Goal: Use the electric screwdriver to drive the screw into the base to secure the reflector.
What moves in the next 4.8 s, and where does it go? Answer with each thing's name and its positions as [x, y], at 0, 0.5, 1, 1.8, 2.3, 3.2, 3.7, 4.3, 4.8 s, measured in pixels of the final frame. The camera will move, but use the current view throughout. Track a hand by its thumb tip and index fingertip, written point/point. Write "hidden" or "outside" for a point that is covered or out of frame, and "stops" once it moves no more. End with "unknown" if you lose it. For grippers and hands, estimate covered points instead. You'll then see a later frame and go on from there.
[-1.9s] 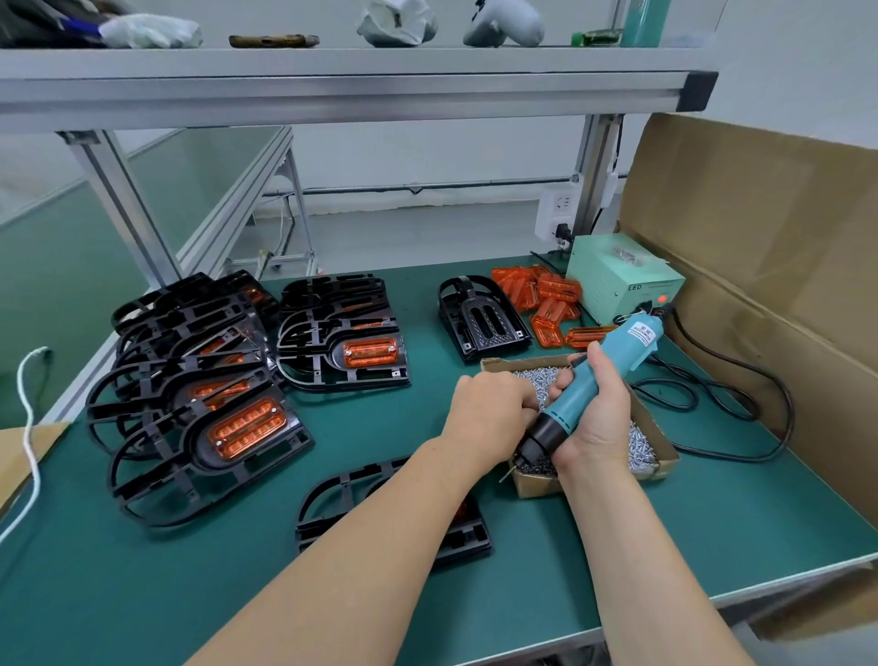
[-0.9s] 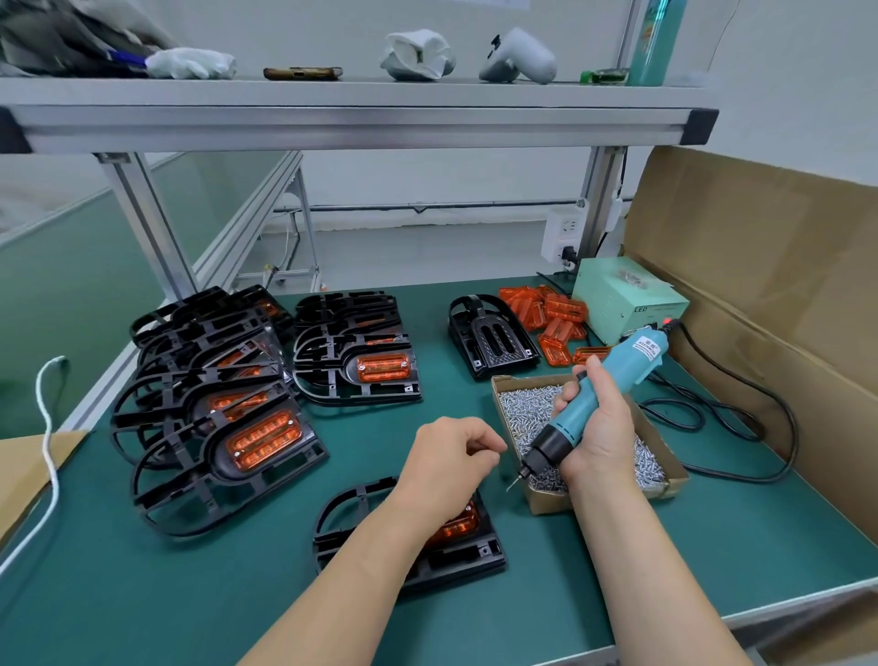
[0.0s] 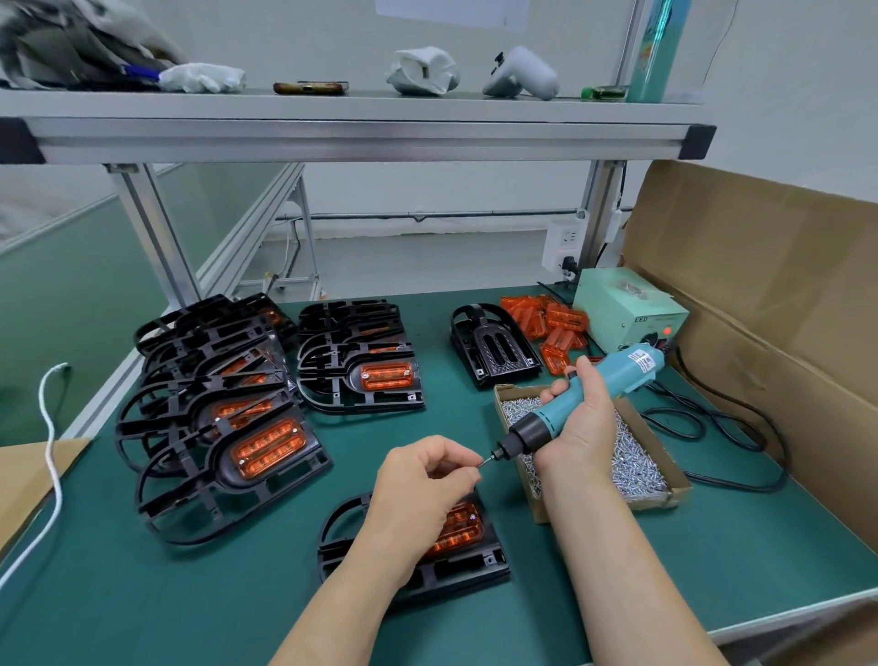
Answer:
teal electric screwdriver: [579, 401] [566, 408] [562, 405] [540, 376] [514, 356] [408, 360] [377, 368] [371, 375] [419, 349]
black plastic base with orange reflector: [414, 547] [414, 547] [414, 547] [414, 542] [413, 527] [401, 529] stops
small silver screw: [481, 463] [469, 460] [454, 465] [433, 472] [429, 500] hidden hidden hidden hidden
left hand: [478, 475]/[483, 466] [456, 472]/[477, 450] [443, 474]/[472, 448] [435, 577]/[400, 452] [429, 572]/[413, 450] [432, 579]/[415, 462] [432, 582]/[397, 465] stops
right hand: [570, 356]/[571, 370] [555, 367]/[559, 383] [550, 365]/[554, 381] [518, 344]/[529, 356] [475, 337]/[491, 350] [364, 372]/[379, 375] [332, 390]/[348, 388] [328, 400]/[346, 392] [370, 357]/[385, 362]

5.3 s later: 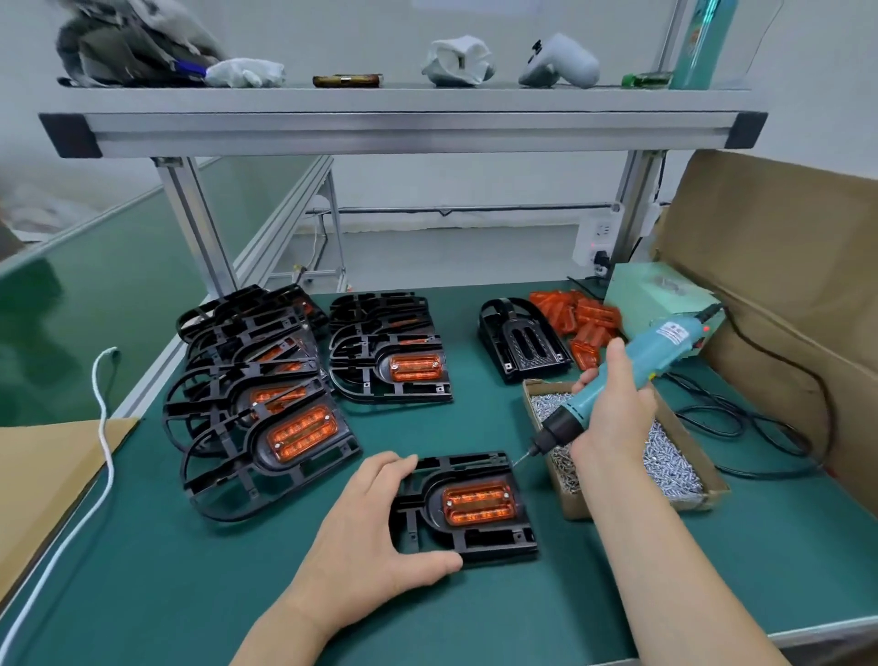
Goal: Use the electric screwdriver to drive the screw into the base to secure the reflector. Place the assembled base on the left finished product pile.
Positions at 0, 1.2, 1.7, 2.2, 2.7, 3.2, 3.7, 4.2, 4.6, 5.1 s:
teal electric screwdriver: [620, 378] [610, 402] stops
black plastic base with orange reflector: [442, 511] [451, 503] [447, 489] [410, 384] [384, 342] [389, 352] [397, 364] [406, 358] stops
left hand: [460, 565]/[423, 450] [460, 567]/[422, 448] [457, 550]/[414, 433] [430, 425]/[383, 343] [401, 371]/[352, 305] [408, 383]/[363, 310] [413, 403]/[371, 319] [471, 364]/[469, 315] [486, 364]/[507, 348] [479, 360]/[500, 355]
right hand: [609, 339]/[610, 353] [616, 387]/[646, 359] [607, 416]/[595, 405] stops

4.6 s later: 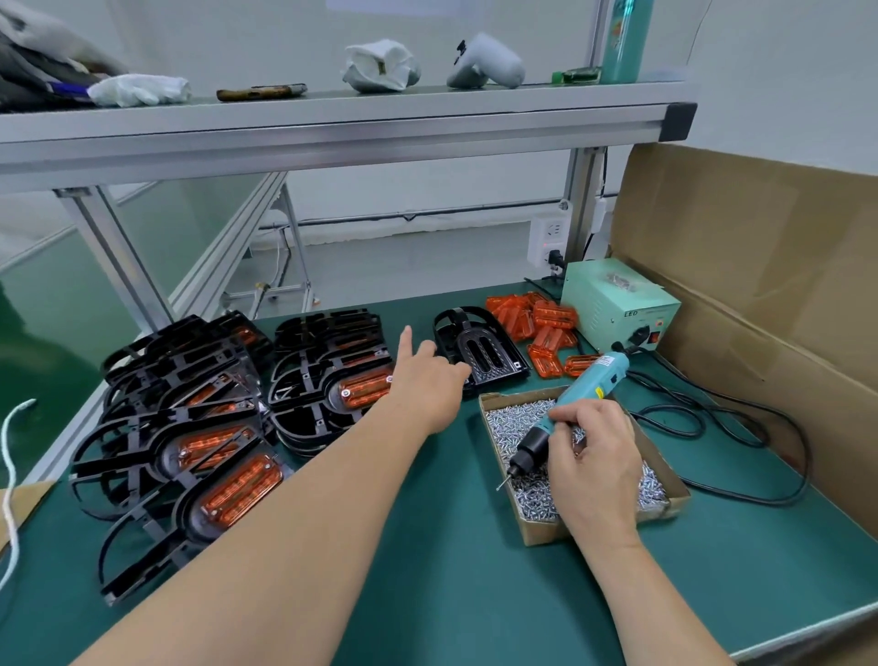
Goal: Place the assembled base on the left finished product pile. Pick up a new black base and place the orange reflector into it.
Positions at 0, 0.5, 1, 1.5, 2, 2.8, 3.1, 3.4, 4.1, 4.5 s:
black plastic base: [480, 345] [481, 347] [503, 312] [395, 463] [395, 541] [386, 524] stops
left hand: [441, 382]/[462, 362] [433, 378]/[455, 369] [469, 326]/[461, 316] [424, 377]/[453, 357] [424, 458]/[440, 447] [459, 547]/[444, 460] [452, 567]/[412, 532] [452, 564]/[413, 523] [466, 529]/[414, 519] [467, 525]/[413, 524]
right hand: [564, 426]/[550, 418] [564, 426]/[552, 417] [564, 426]/[552, 421] [567, 427]/[554, 417] [565, 426]/[552, 418] [566, 427]/[553, 419] [558, 397]/[545, 389] [533, 331]/[527, 320] [542, 343]/[531, 313] [509, 321]/[511, 295]

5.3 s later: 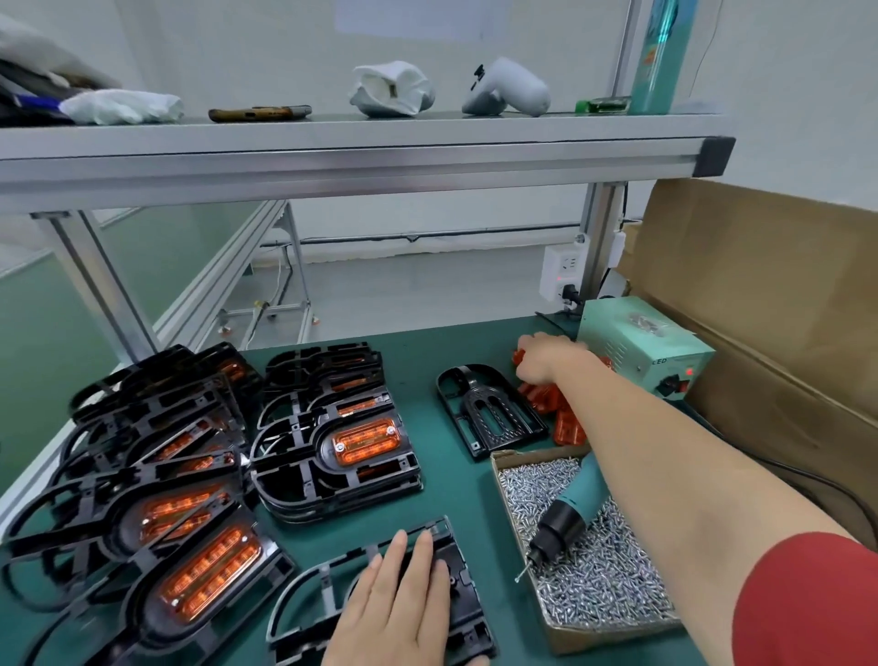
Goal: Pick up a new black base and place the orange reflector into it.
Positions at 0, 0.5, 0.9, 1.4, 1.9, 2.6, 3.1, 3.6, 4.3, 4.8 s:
orange reflector: hidden hidden [531, 355] [474, 441] [458, 498] [469, 565] [426, 556] [446, 569] [414, 571] [426, 587]
left hand: [467, 608]/[423, 590] [472, 659]/[420, 587] [475, 659]/[423, 584] [479, 661]/[427, 588] [478, 651]/[431, 572] [435, 554]/[421, 493] [419, 549]/[407, 508] [417, 595]/[412, 517] [401, 587]/[385, 536] [412, 594]/[395, 526]
right hand: [530, 368]/[527, 350] [553, 364]/[540, 362] [530, 339]/[529, 333] [488, 424]/[487, 413] [471, 477]/[472, 473] [452, 522]/[443, 523] [467, 532]/[471, 534] [475, 543]/[480, 536] [548, 491]/[545, 481] [590, 476]/[605, 462]

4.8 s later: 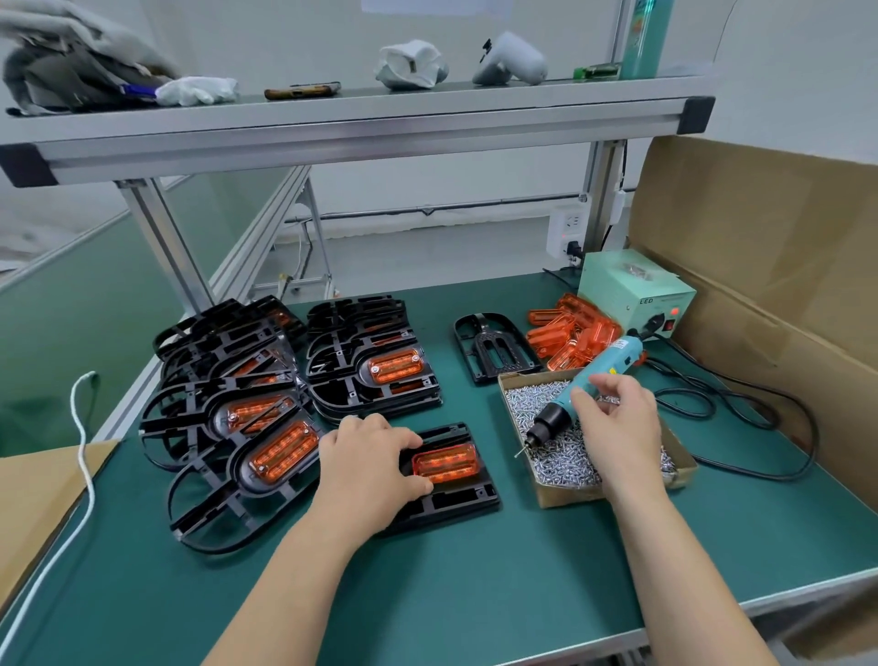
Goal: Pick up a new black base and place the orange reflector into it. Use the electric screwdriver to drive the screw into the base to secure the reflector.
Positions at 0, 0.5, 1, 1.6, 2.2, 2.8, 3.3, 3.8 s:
teal electric screwdriver: [587, 386] [586, 387] [606, 394] [611, 399] [613, 397] [606, 381] [583, 368] [567, 367]
left hand: [435, 467]/[421, 424] [456, 458]/[462, 435] [447, 462]/[460, 442] [448, 446]/[460, 416] [540, 424]/[543, 427] [536, 407]/[543, 415] [501, 443]/[521, 432] [481, 453]/[492, 447]
right hand: [577, 385]/[590, 375] [563, 378]/[626, 363] [585, 370]/[589, 374] [602, 354]/[579, 366] [605, 351]/[582, 361] [592, 337]/[578, 347] [571, 323]/[564, 336] [554, 325]/[550, 336]

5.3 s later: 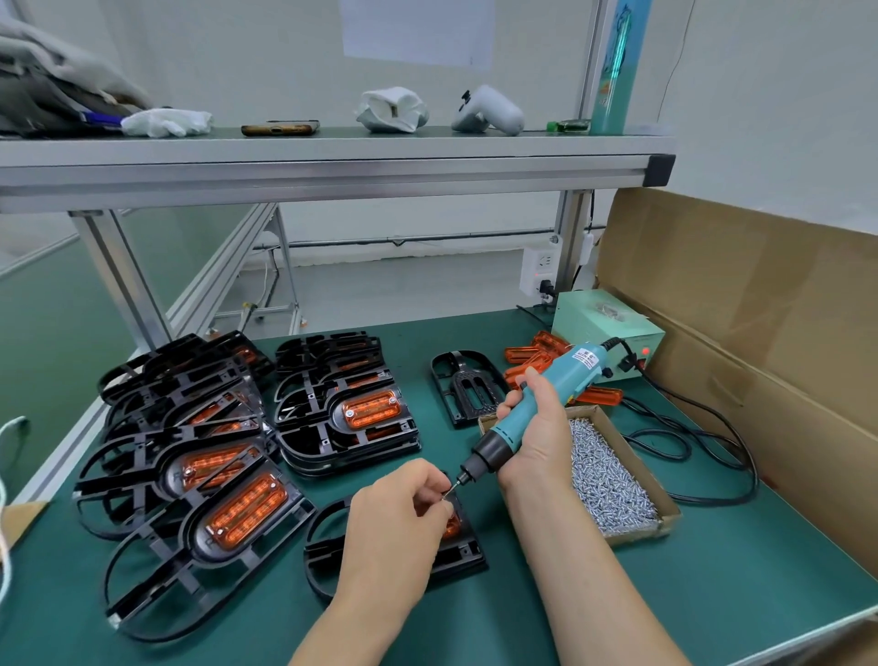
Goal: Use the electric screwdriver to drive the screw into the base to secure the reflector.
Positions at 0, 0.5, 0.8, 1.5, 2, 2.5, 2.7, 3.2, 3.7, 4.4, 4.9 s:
teal electric screwdriver: [535, 409] [538, 408] [533, 410] [549, 387] [528, 373] [488, 379] [460, 379] [439, 386] [477, 376] [596, 432] [593, 433]
left hand: [446, 508]/[456, 498] [437, 508]/[449, 509] [440, 485]/[456, 471] [476, 558]/[435, 503] [467, 557]/[444, 502] [466, 556]/[441, 501] [466, 557]/[441, 502] [463, 555]/[445, 505] [464, 554]/[441, 507] [468, 478]/[468, 478] [518, 467]/[519, 470]
right hand: [518, 369]/[519, 379] [519, 369]/[523, 375] [512, 374]/[519, 379] [524, 352]/[534, 358] [487, 353]/[500, 362] [445, 367]/[458, 372] [418, 374]/[433, 378] [396, 393]/[413, 394] [430, 372]/[442, 377] [597, 389]/[589, 402] [587, 390]/[574, 398]

